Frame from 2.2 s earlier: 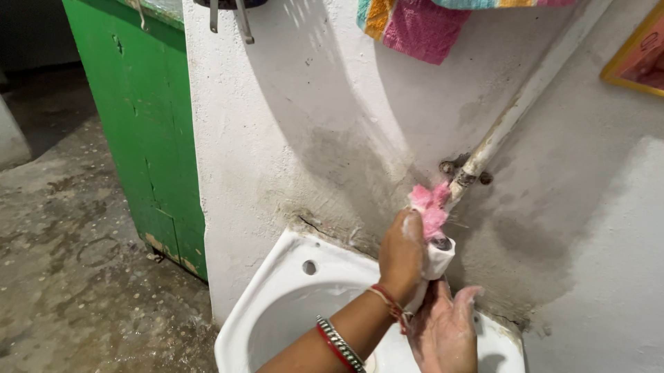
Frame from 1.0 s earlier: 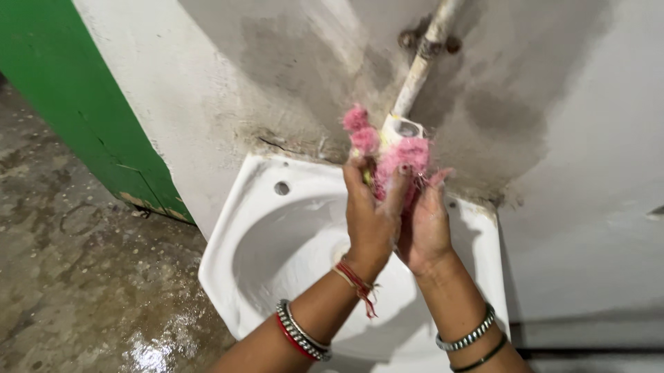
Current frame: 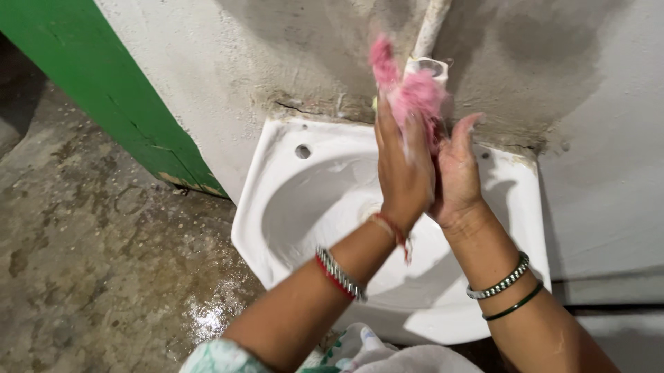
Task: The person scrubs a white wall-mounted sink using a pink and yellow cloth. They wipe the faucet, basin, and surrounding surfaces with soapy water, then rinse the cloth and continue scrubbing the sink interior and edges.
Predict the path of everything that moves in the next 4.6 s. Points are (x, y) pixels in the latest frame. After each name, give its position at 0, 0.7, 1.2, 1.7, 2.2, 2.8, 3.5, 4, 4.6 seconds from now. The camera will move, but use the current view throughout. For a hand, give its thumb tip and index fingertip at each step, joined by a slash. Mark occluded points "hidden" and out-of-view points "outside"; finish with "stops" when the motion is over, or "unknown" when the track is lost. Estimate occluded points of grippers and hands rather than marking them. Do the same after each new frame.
pink and yellow cloth: (412, 95) (397, 41) (409, 174) (505, 158) (425, 123) (423, 109) (386, 100) (377, 92) (417, 107)
left hand: (416, 115)/(387, 90) (385, 64)/(394, 59) (373, 160)/(379, 163) (376, 91)/(381, 76) (398, 78)/(418, 84) (430, 134)/(414, 94) (431, 135)/(416, 104) (420, 132)/(413, 114) (399, 62)/(405, 84)
right hand: (480, 111)/(409, 97) (477, 111)/(410, 95) (440, 160)/(408, 153) (558, 144)/(526, 118) (424, 141)/(428, 125) (444, 77)/(428, 57) (395, 77)/(392, 65) (395, 72)/(390, 59) (389, 136)/(391, 112)

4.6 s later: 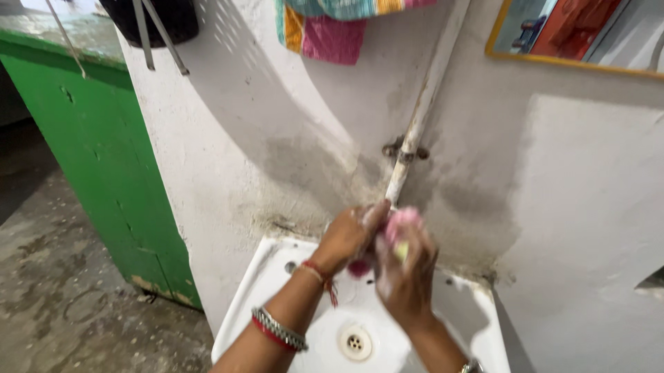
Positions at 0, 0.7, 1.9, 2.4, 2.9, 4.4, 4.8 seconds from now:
pink and yellow cloth: (394, 236) (376, 258) (367, 296) (368, 299) (393, 297) (305, 239) (322, 253)
white plastic faucet knob: hidden (373, 225) (385, 236) (387, 234) (380, 240) (383, 222) (383, 222)
left hand: (382, 206)/(385, 219) (383, 217)/(378, 223) (394, 230)/(381, 225) (389, 224)/(382, 222) (397, 230)/(382, 218) (290, 275)/(299, 244) (309, 287)/(314, 258)
right hand: (374, 256)/(376, 238) (363, 271)/(367, 257) (367, 266)/(356, 268) (354, 278)/(347, 278) (389, 285)/(399, 275) (313, 267)/(303, 239) (333, 287)/(320, 259)

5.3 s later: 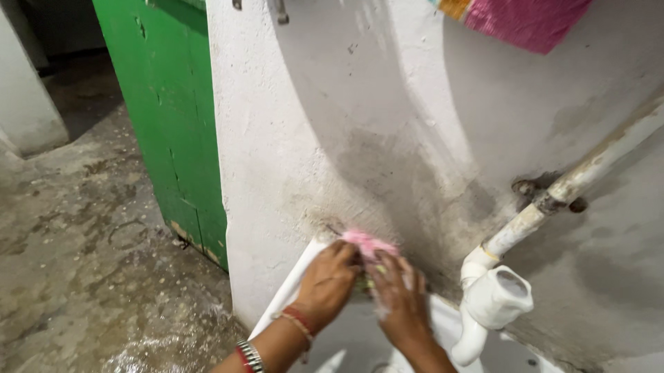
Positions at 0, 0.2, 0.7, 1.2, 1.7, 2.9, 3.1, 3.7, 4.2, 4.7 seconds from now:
pink and yellow cloth: (365, 253) (412, 271) (367, 237) (511, 340) (537, 369) (541, 361) outside (536, 369) outside outside
left hand: (355, 275)/(358, 267) (394, 287)/(401, 281) (354, 248)/(353, 243) (497, 344)/(510, 335) outside/(524, 371) (522, 362)/(530, 356) outside outside/(520, 348) outside/(558, 363) outside/(543, 358)
right hand: (375, 291)/(370, 262) (415, 300)/(408, 271) (379, 271)/(369, 248) outside/(520, 335) outside/(545, 367) outside/(543, 366) outside outside/(541, 365) outside outside

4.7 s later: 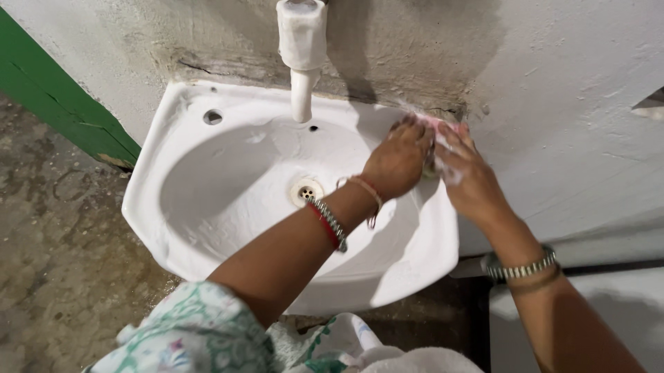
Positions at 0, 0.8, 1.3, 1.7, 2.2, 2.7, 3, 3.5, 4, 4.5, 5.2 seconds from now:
pink and yellow cloth: (434, 143) (428, 140) (425, 160) (420, 171) (342, 142) (252, 121) (283, 123) (251, 119) (221, 124) (285, 125) (306, 127)
left hand: (421, 160)/(430, 131) (415, 159)/(423, 130) (413, 182)/(424, 149) (408, 183)/(418, 150) (320, 162)/(331, 128) (243, 137)/(240, 97) (270, 147)/(270, 107) (243, 138)/(239, 102) (217, 142)/(211, 111) (276, 143)/(276, 110) (296, 144)/(305, 118)
right hand: (440, 173)/(431, 150) (438, 164)/(426, 150) (436, 186)/(424, 171) (429, 191)/(418, 173) (347, 160)/(336, 139) (297, 134)/(248, 115) (310, 138)/(275, 114) (284, 127)/(239, 108) (265, 129)/(210, 108) (300, 147)/(272, 111) (323, 142)/(303, 112)

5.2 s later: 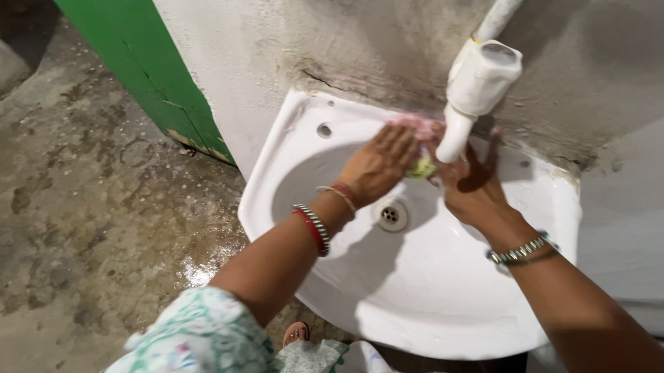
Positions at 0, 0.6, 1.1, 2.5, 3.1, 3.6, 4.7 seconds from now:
pink and yellow cloth: (421, 148) (487, 189) (531, 258) (449, 160) (323, 141) (326, 149) (336, 126)
left hand: (405, 163)/(418, 138) (483, 186)/(504, 173) (510, 256)/(538, 233) (432, 161)/(450, 142) (324, 167)/(318, 123) (325, 178)/(316, 138) (327, 149)/(323, 118)
right hand: (437, 166)/(425, 134) (483, 214)/(507, 175) (528, 277)/(554, 231) (450, 181)/(468, 133) (333, 160)/(320, 112) (348, 155)/(317, 129) (343, 149)/(329, 104)

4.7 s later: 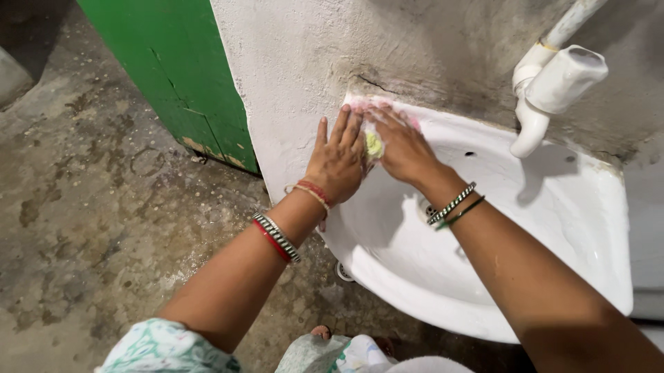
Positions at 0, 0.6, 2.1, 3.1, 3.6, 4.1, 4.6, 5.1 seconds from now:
pink and yellow cloth: (373, 135) (340, 216) (391, 267) (358, 252) (505, 302) (421, 280) (393, 277) (331, 215)
left hand: (366, 156)/(361, 126) (343, 235)/(334, 197) (395, 248)/(385, 238) (366, 240)/(362, 231) (508, 298)/(486, 266) (432, 273)/(421, 254) (395, 270)/(382, 250) (332, 222)/(332, 185)
right hand: (378, 156)/(366, 114) (344, 241)/(343, 197) (391, 271)/(395, 240) (361, 264)/(363, 238) (505, 302)/(493, 274) (428, 292)/(430, 260) (396, 286)/(389, 254) (345, 235)/(335, 211)

